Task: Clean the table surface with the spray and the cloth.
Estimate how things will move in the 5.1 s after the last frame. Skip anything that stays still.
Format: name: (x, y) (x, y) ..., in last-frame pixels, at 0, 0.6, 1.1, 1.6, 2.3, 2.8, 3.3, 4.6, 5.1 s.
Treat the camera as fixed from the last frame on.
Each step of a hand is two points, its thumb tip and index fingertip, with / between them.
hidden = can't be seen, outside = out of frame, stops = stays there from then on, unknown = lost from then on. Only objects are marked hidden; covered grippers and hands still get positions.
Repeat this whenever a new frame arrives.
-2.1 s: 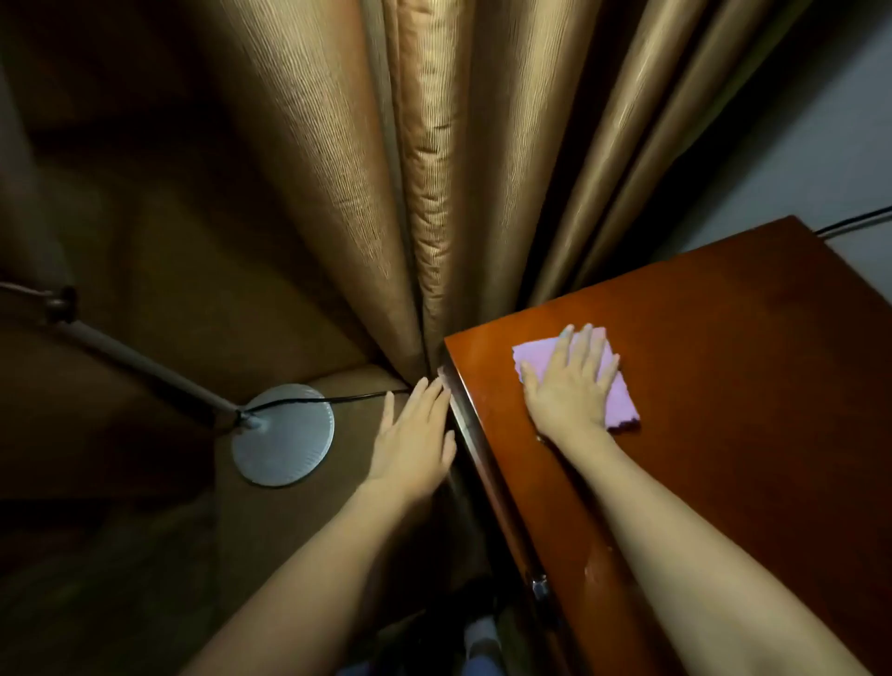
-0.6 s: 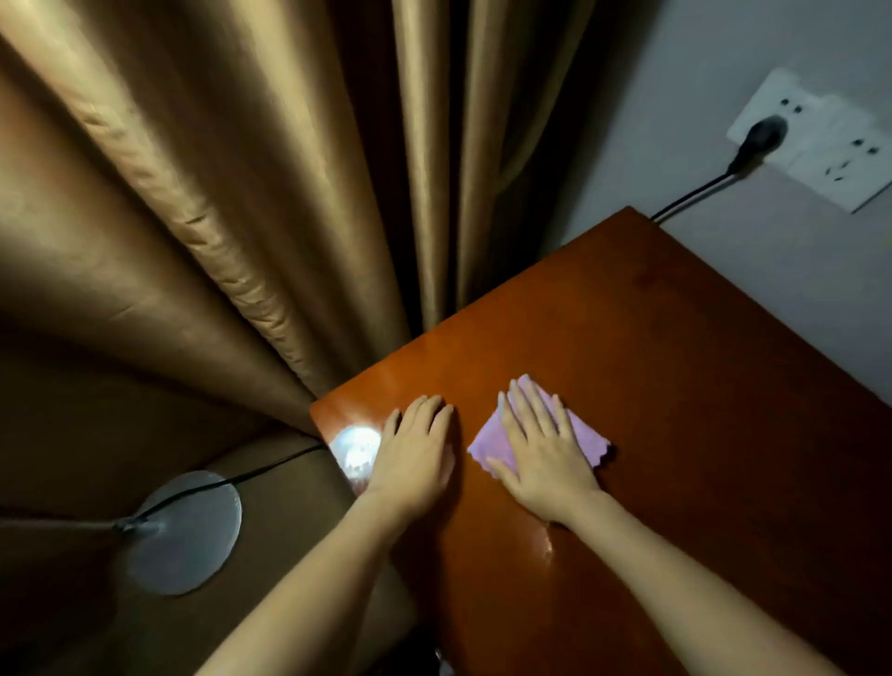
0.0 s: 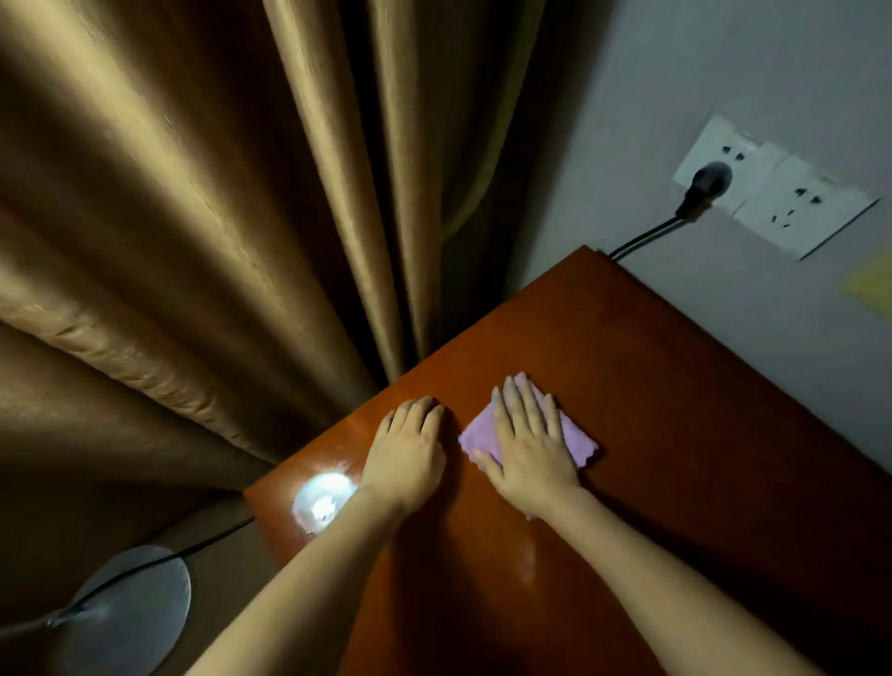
pink cleaning cloth: (527, 438) (569, 387) (640, 366) (700, 374) (718, 381) (779, 434) (697, 469) (613, 527) (613, 533)
left hand: (433, 454)/(432, 427) (477, 421)/(476, 391) (521, 377)/(522, 338) (546, 365)/(543, 328) (594, 382)/(597, 340) (593, 387)/(597, 344) (588, 398)/(597, 354) (512, 511)/(527, 460) (487, 553)/(508, 496)
right hand: (480, 443)/(507, 398) (521, 377)/(553, 341) (597, 339)/(641, 311) (652, 349)/(685, 322) (671, 352)/(719, 330) (723, 403)/(757, 375) (649, 459)/(667, 425) (557, 524)/(592, 481) (558, 503)/(606, 463)

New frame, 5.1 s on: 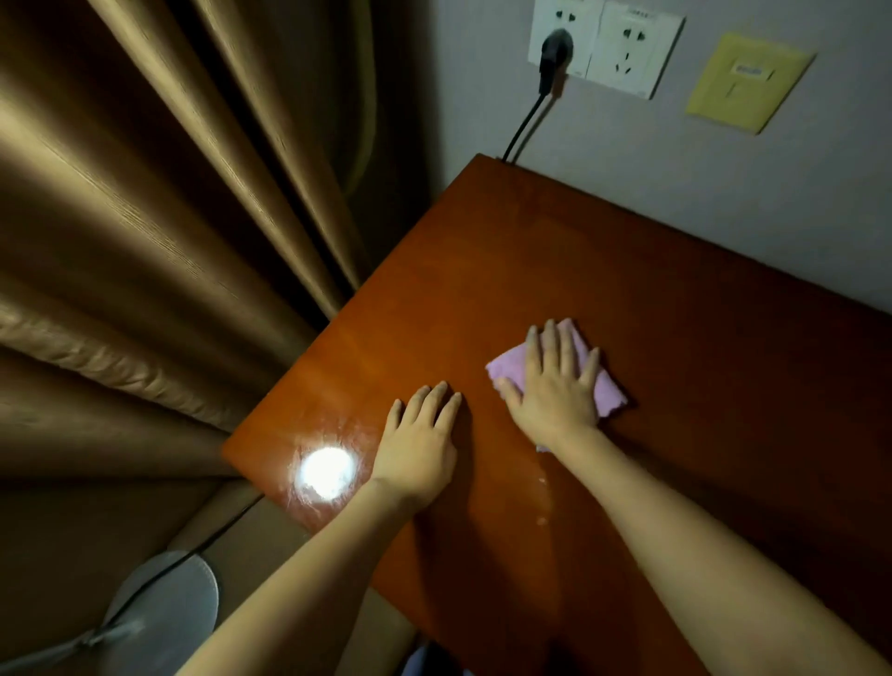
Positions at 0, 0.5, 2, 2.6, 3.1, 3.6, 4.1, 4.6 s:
pink cleaning cloth: (556, 383) (586, 406) (478, 467) (581, 536) (617, 619) (579, 591) (591, 477) (652, 410)
left hand: (450, 429)/(456, 379) (434, 470)/(440, 417) (352, 573)/(354, 505) (404, 575)/(409, 512) (434, 564)/(435, 503) (460, 540)/(466, 482) (494, 482)/(496, 432) (518, 441)/(520, 395)
right hand: (503, 374)/(537, 329) (531, 383)/(577, 342) (419, 461)/(454, 402) (516, 511)/(562, 454) (546, 619)/(576, 546) (520, 616)/(530, 538) (533, 480)/(558, 438) (591, 384)/(629, 342)

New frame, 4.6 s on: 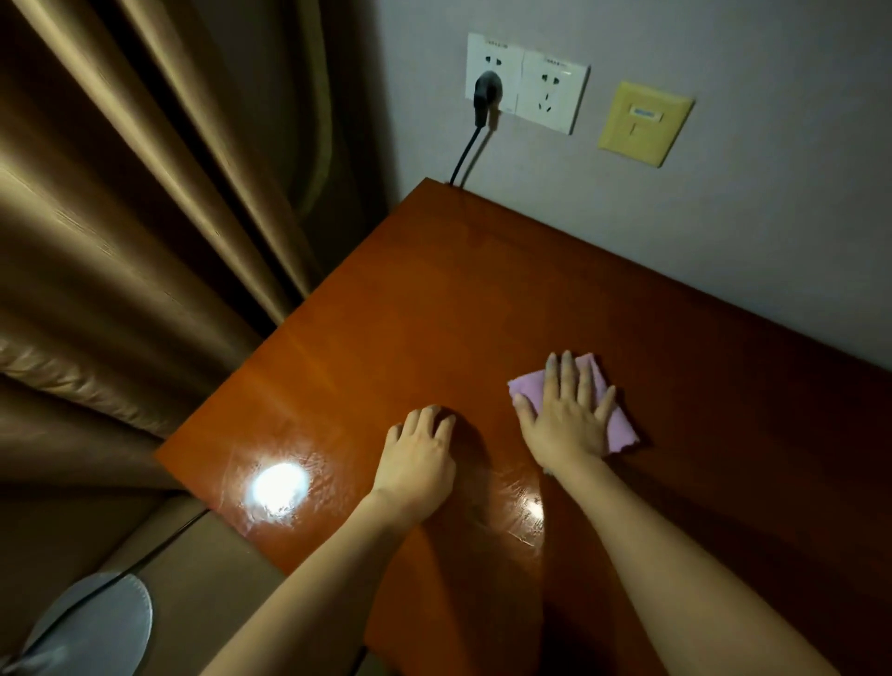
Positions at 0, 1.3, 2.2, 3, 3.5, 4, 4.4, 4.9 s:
pink cleaning cloth: (573, 411) (628, 337) (591, 308) (612, 310) (657, 300) (715, 349) (644, 342) (689, 367)
left hand: (447, 441)/(452, 398) (506, 367)/(496, 324) (539, 340)/(522, 296) (561, 328)/(542, 285) (588, 330)/(567, 285) (593, 336)/(571, 288) (587, 355)/(568, 307) (574, 393)/(558, 342)
right hand: (518, 388)/(554, 349) (574, 321)/(604, 289) (542, 302)/(562, 266) (568, 307)/(579, 278) (612, 285)/(653, 256) (662, 331)/(704, 315) (596, 331)/(627, 304) (635, 345)/(688, 316)

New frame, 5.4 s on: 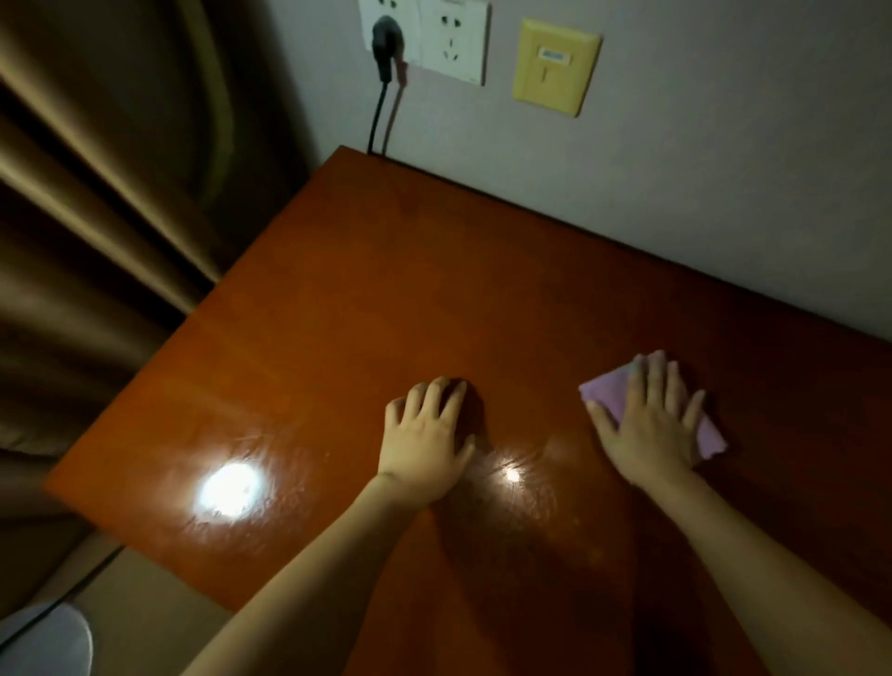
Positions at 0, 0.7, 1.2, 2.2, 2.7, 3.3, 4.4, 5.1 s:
pink cleaning cloth: (651, 415) (626, 503) (494, 500) (524, 569) (526, 659) (477, 671) (543, 572) (534, 528)
left hand: (477, 424)/(461, 367) (462, 493)/(451, 431) (394, 527)/(389, 462) (365, 578)/(356, 509) (360, 603)/(353, 530) (354, 610)/(345, 538) (414, 602)/(414, 531) (415, 565)/(412, 494)
right hand: (590, 397)/(643, 360) (556, 491)/(611, 435) (427, 506)/(468, 444) (455, 537)/(530, 488) (451, 646)/(509, 573) outside/(454, 598) (483, 549)/(532, 494) (476, 509)/(516, 458)

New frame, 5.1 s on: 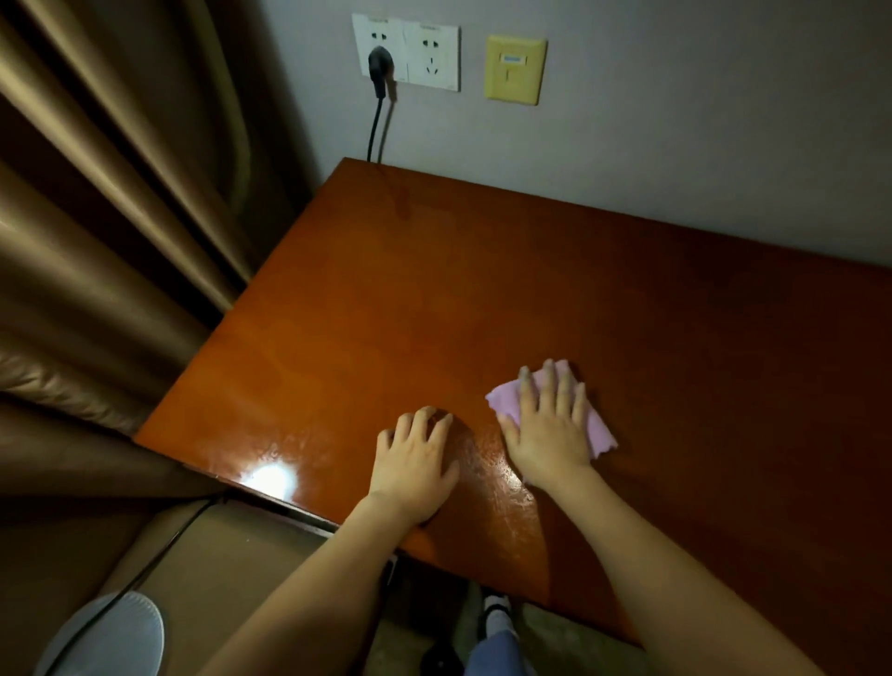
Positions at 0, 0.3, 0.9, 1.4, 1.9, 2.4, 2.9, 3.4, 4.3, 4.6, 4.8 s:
pink cleaning cloth: (552, 417) (618, 425) (608, 359) (570, 295) (608, 235) (636, 270) (621, 245) (658, 250) (632, 298) (687, 316) (665, 292)
left hand: (461, 450)/(449, 401) (477, 409)/(466, 366) (499, 317)/(485, 282) (508, 286)/(497, 253) (525, 262)/(511, 232) (546, 256)/(531, 226) (567, 255)/(548, 225) (578, 257)/(559, 225) (581, 287)/(569, 254) (587, 298)/(573, 262) (583, 306)/(572, 270)
right hand: (502, 405)/(529, 369) (573, 416)/(583, 387) (568, 366)/(563, 341) (533, 296)/(532, 276) (571, 222)/(601, 196) (603, 267)/(617, 254) (586, 242)/(596, 218) (619, 238)/(643, 213) (589, 295)/(597, 272) (642, 302)/(648, 297) (622, 273)/(641, 253)

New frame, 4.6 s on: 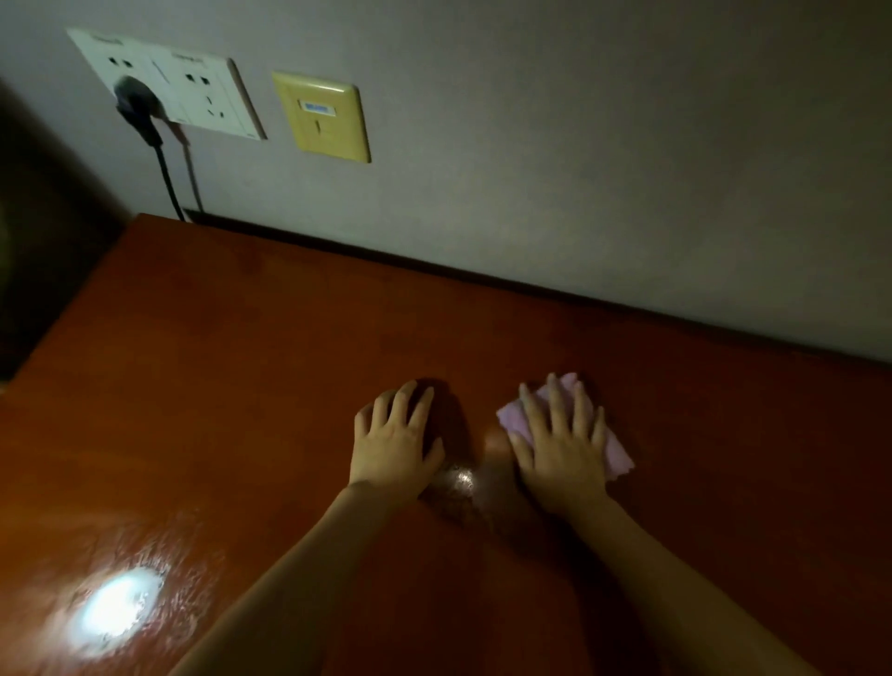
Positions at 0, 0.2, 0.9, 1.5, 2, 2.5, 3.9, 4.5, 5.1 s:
pink cleaning cloth: (564, 438) (541, 405) (560, 481) (579, 580) outside outside (577, 651) (624, 591) (633, 536)
left hand: (443, 428)/(428, 374) (438, 439)/(427, 385) (414, 545)/(406, 479) (400, 628)/(385, 547) outside/(354, 630) outside outside/(413, 642) (479, 656)/(454, 567) (511, 553)/(480, 480)
right hand: (511, 425)/(527, 400) (490, 383)/(516, 347) (505, 453)/(532, 411) (520, 564)/(537, 513) outside/(443, 642) (432, 659)/(469, 593) (519, 608)/(556, 552) (568, 553)/(594, 500) (577, 528)/(575, 478)

